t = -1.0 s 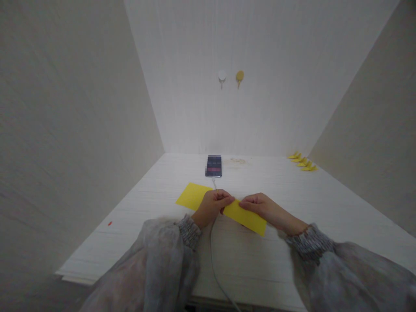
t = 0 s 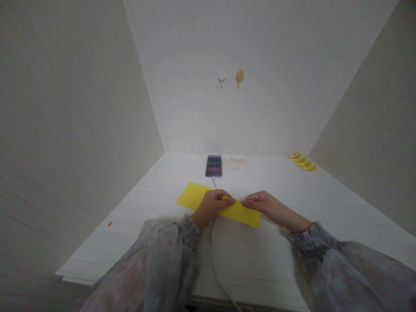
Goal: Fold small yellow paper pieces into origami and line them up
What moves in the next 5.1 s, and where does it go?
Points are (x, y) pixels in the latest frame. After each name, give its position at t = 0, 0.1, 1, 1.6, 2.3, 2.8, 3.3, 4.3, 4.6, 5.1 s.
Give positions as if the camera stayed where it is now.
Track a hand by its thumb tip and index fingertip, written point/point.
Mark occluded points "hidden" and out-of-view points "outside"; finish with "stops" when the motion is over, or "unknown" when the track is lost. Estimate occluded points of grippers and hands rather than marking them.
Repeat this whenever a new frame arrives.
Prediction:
left hand: (235, 201)/(233, 202) (235, 200)/(233, 201) (233, 199)/(229, 200) (239, 209)/(238, 209) (236, 205)/(234, 206) (238, 204)/(237, 205) (235, 205)/(236, 205) (238, 207)/(238, 208) (238, 207)/(238, 208) (232, 203)/(232, 206)
right hand: (242, 202)/(244, 213) (242, 202)/(244, 213) (248, 197)/(249, 211) (242, 205)/(242, 212) (247, 201)/(248, 207) (240, 201)/(241, 208) (245, 200)/(246, 207) (241, 207)/(239, 211) (242, 207)/(240, 211) (253, 193)/(253, 198)

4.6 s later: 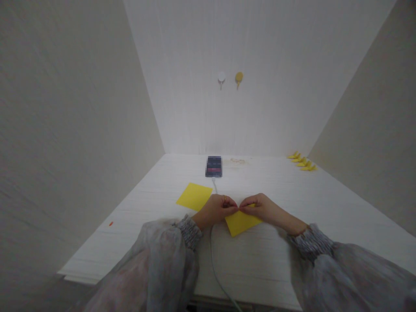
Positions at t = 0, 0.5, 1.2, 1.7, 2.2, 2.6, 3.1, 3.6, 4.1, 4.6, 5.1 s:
yellow origami paper: (242, 220) (238, 213) (245, 200) (238, 201) (241, 201) (240, 203) (241, 204) (244, 194) stops
left hand: (237, 209)/(238, 210) (231, 205)/(232, 208) (234, 203)/(234, 201) (231, 199)/(230, 200) (233, 196)/(233, 198) (233, 193)/(235, 197) (233, 193)/(234, 197) (237, 194)/(236, 198) (236, 198)/(235, 199) stops
right hand: (241, 209)/(239, 213) (252, 195)/(252, 200) (247, 192)/(248, 197) (253, 183)/(251, 188) (241, 197)/(238, 198) (242, 198)/(235, 191) (244, 199)/(235, 195) (252, 193)/(240, 186) (247, 193)/(240, 187) (246, 193)/(243, 197) (247, 192)/(243, 196)

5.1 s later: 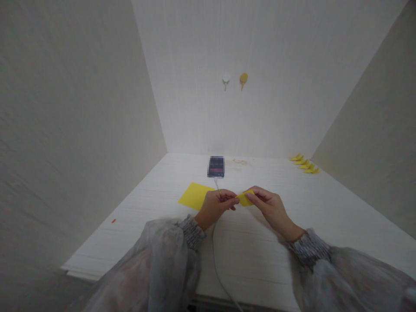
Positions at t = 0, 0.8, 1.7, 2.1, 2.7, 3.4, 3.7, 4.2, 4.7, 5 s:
yellow origami paper: (246, 199) (247, 201) (247, 205) (247, 206) (247, 205) (244, 207) (243, 206) (240, 216) (236, 209) (231, 203)
left hand: (240, 200)/(238, 200) (240, 202)/(238, 203) (242, 204)/(239, 206) (241, 204)/(238, 205) (242, 204)/(238, 206) (241, 201)/(237, 206) (241, 201)/(236, 207) (243, 203)/(238, 205) (235, 195)/(231, 200) (228, 189)/(226, 195)
right hand: (248, 195)/(245, 199) (248, 197)/(245, 196) (247, 198)/(244, 202) (250, 194)/(247, 201) (249, 194)/(247, 204) (245, 197)/(242, 205) (245, 197)/(244, 206) (240, 204)/(243, 215) (246, 201)/(248, 212) (253, 193)/(250, 203)

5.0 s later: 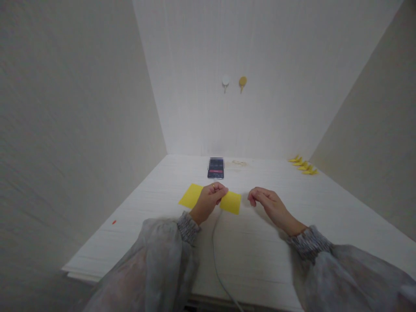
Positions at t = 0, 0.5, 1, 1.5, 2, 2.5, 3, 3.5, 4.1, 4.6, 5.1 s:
yellow origami paper: (231, 202) (240, 215) (245, 214) (245, 213) (239, 207) (240, 209) (244, 207) (244, 208) (235, 205) (244, 206) (241, 204)
left hand: (228, 189)/(225, 195) (240, 203)/(239, 204) (237, 202)/(237, 206) (239, 202)/(238, 206) (233, 196)/(233, 199) (235, 197)/(234, 201) (238, 197)/(239, 199) (237, 198)/(241, 196) (232, 195)/(236, 196) (239, 199)/(238, 200) (238, 203)/(239, 204)
right hand: (252, 192)/(250, 202) (241, 204)/(242, 210) (244, 204)/(245, 210) (243, 200)/(242, 206) (248, 199)/(249, 205) (243, 198)/(240, 194) (246, 198)/(245, 196) (245, 199)/(246, 198) (238, 207)/(236, 190) (244, 196)/(240, 204) (242, 199)/(240, 201)

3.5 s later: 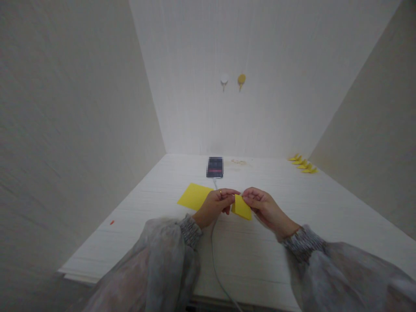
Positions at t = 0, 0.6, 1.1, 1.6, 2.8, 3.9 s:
yellow origami paper: (242, 207) (234, 205) (242, 205) (239, 204) (240, 213) (240, 216)
left hand: (236, 197)/(240, 196) (231, 194)/(235, 196) (237, 198)/(237, 200) (237, 202)/(238, 203) (238, 205)/(240, 209) (239, 202)/(236, 210)
right hand: (244, 199)/(244, 197) (237, 206)/(235, 190) (242, 196)/(239, 203) (241, 199)/(239, 201) (245, 203)/(239, 200) (247, 206)/(242, 205)

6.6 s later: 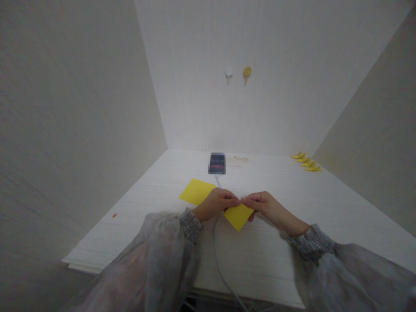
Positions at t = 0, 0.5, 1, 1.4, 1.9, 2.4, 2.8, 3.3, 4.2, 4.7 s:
yellow origami paper: (239, 216) (238, 214) (236, 214) (235, 214) (234, 213) (235, 214) (231, 210) (228, 205) (231, 205) (232, 205)
left hand: (241, 201)/(239, 206) (242, 202)/(238, 203) (241, 202)/(238, 202) (242, 207)/(239, 202) (241, 202)/(237, 202) (239, 203)/(237, 203) (235, 199)/(232, 199) stops
right hand: (243, 200)/(240, 209) (241, 199)/(240, 210) (242, 201)/(240, 210) (242, 201)/(240, 212) (241, 202)/(239, 211) (242, 203)/(242, 209) (246, 199)/(245, 206) (254, 194)/(254, 200) (252, 197)/(245, 193) (255, 198)/(248, 196)

